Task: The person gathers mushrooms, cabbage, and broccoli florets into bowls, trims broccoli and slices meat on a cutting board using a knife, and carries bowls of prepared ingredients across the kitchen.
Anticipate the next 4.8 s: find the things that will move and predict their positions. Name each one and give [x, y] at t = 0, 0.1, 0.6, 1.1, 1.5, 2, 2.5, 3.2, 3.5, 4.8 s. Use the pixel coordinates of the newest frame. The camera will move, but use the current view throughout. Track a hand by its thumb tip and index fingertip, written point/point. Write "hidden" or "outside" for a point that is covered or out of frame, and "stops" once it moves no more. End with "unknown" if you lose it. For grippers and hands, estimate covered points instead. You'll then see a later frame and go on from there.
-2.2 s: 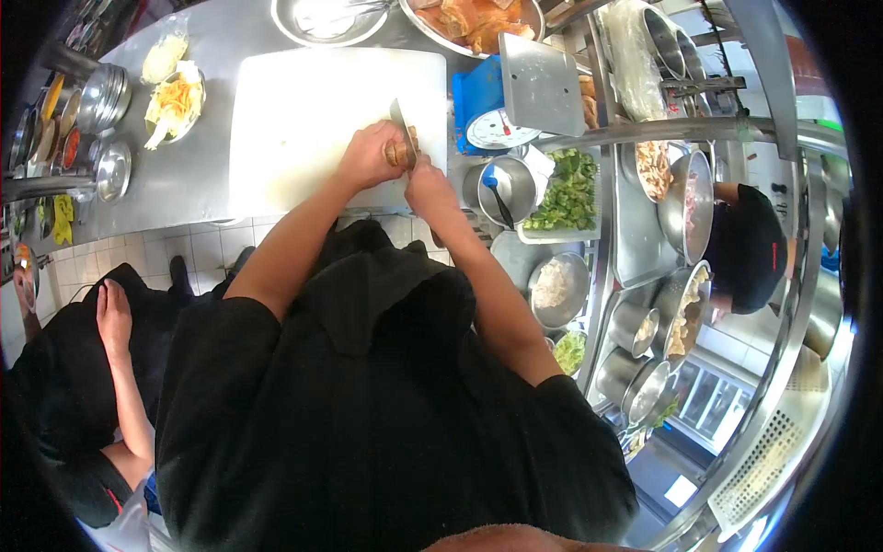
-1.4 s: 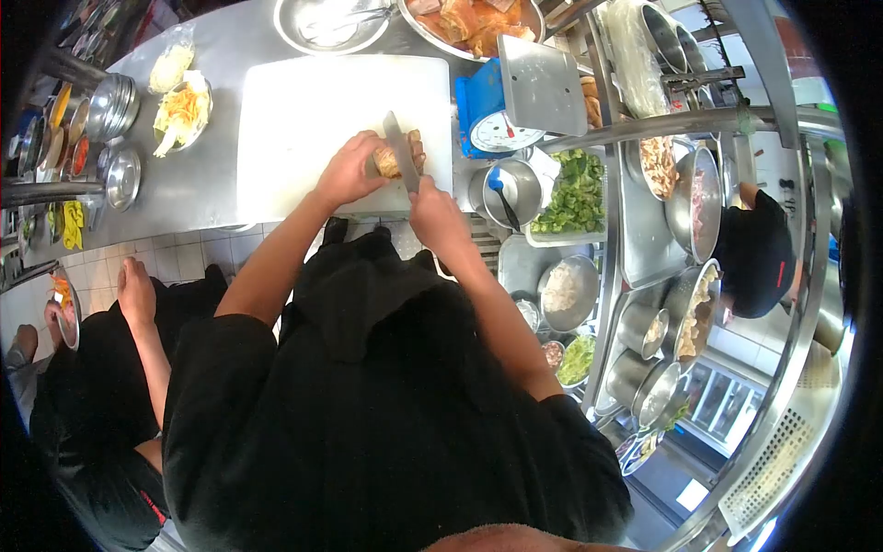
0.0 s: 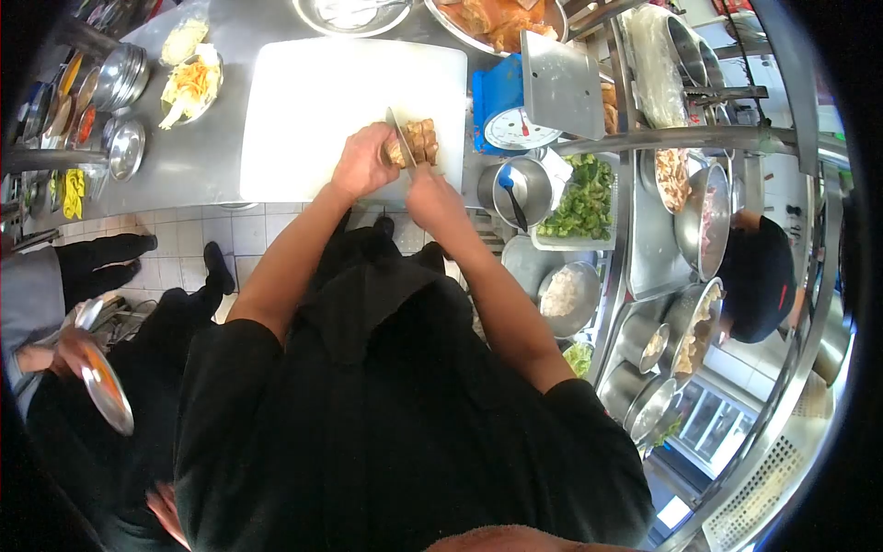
cleaver with red handle: [404, 145] [408, 158] [416, 186] [447, 121] [439, 120] stops
block of roast pork: [413, 144] [413, 145] [413, 144] [429, 149] [380, 135] [457, 146] [461, 157] [464, 147] [474, 154] [131, 266]
blue basting brush: [512, 195] [512, 195] [512, 195] [512, 195] [513, 184] [530, 189] [488, 162] [525, 188] [471, 182] [271, 279]
left hand: [395, 162]/[392, 139] [394, 164]/[390, 140] [392, 164]/[388, 140] [417, 169]/[435, 137] [375, 117]/[396, 120] [455, 118]/[474, 134] [465, 118]/[482, 144] [462, 112]/[480, 135] [474, 121]/[490, 146] [101, 276]/[117, 254]
right hand: [411, 186]/[411, 181] [421, 207]/[422, 203] [429, 235]/[433, 222] [448, 168]/[452, 164] [523, 196]/[528, 199] [534, 215]/[537, 215] [496, 195]/[499, 192] [532, 208]/[535, 210] [490, 207]/[497, 203] [130, 148]/[133, 153]

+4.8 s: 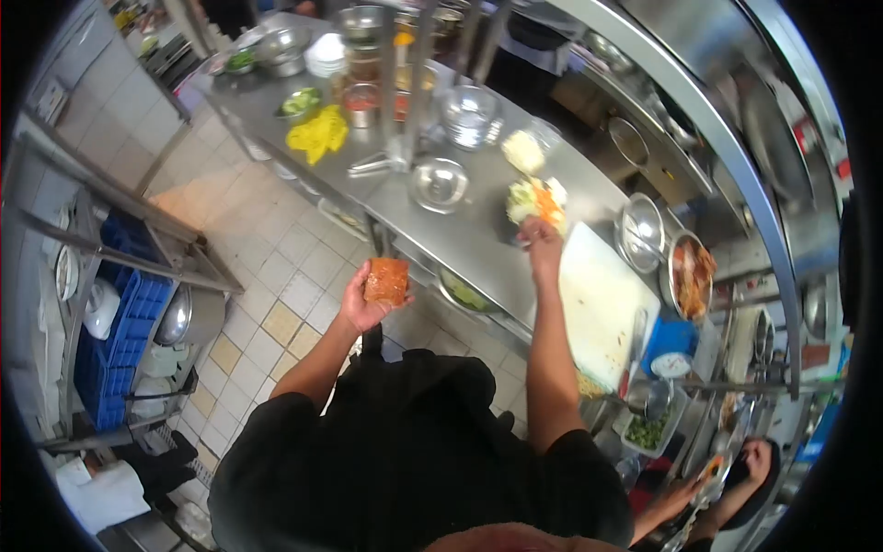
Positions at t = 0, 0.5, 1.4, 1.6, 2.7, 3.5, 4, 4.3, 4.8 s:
block of roast pork: [386, 282] [273, 259] [268, 142] [268, 134] [250, 109] [243, 78] stops
small steel bowl: [470, 113] [470, 113] [482, 113] [495, 154] [246, 109] [241, 77] stops
left hand: [364, 261]/[398, 263] [245, 249]/[266, 242] [249, 126]/[266, 124] [255, 115]/[269, 118] [206, 84]/[209, 79] [175, 14]/[179, 13] outside outside outside
right hand: [532, 225]/[523, 227] [493, 148]/[491, 152] [512, 134]/[524, 130] [502, 168]/[514, 168] [257, 104]/[263, 105] [251, 103]/[250, 109] [248, 114]/[249, 114] [261, 128]/[265, 131] [302, 152]/[309, 153]

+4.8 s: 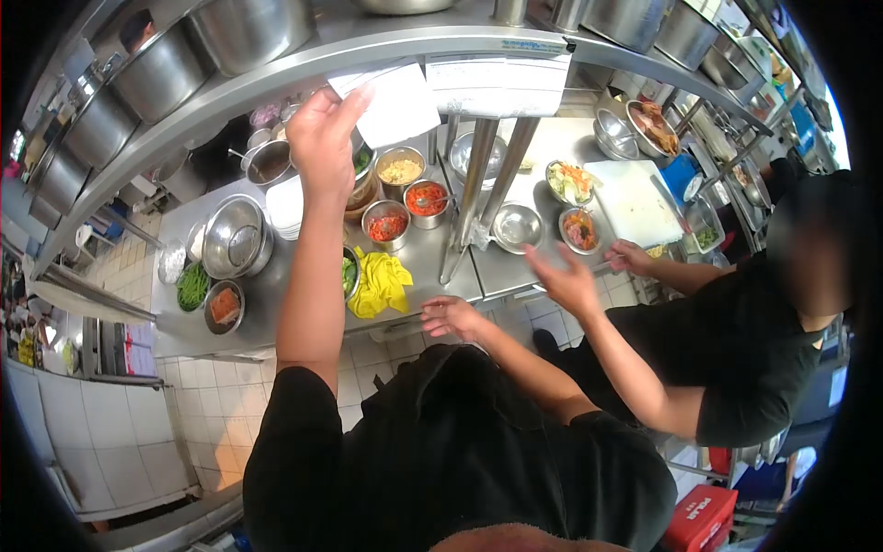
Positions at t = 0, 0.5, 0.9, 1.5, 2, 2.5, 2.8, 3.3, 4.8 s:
white paper order ticket: [390, 105] [374, 95] stops
steel bowl of broccoli florets: [348, 276] [348, 276] [348, 276] [314, 284] [312, 290] [312, 290] [313, 290] [375, 358] [564, 427]
left hand: [361, 94]/[362, 85] [339, 95]/[340, 87] [261, 169]/[267, 157] [309, 304]/[311, 306] [307, 313]/[310, 315] [300, 333]/[303, 334] [309, 314]/[306, 310] [352, 374]/[352, 366] [501, 417]/[494, 417]
right hand: [432, 309]/[422, 305] [367, 302]/[358, 299] [458, 345]/[452, 345] [450, 366]/[449, 362] [432, 337]/[429, 330] [476, 217]/[478, 201] [392, 332]/[389, 324] [429, 355]/[433, 341] [576, 447]/[571, 438]

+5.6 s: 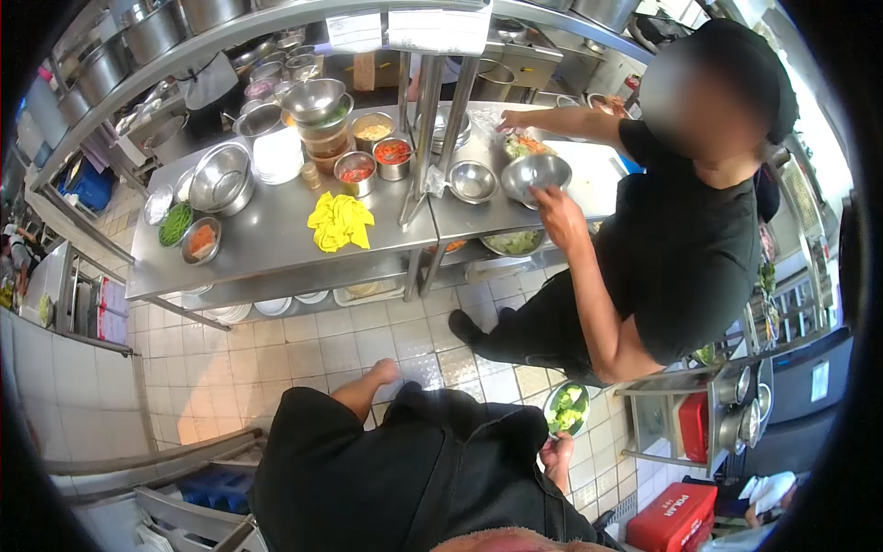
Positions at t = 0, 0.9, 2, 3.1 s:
steel bowl of broccoli florets: [566, 410] [579, 423] [631, 368] hidden
left hand: [394, 379]/[390, 377] [379, 376]/[378, 374] [488, 373]/[482, 378] [522, 427]/[519, 423]
right hand: [557, 431]/[554, 423] [565, 438]/[567, 433] [629, 382]/[626, 378] [602, 296]/[602, 301]

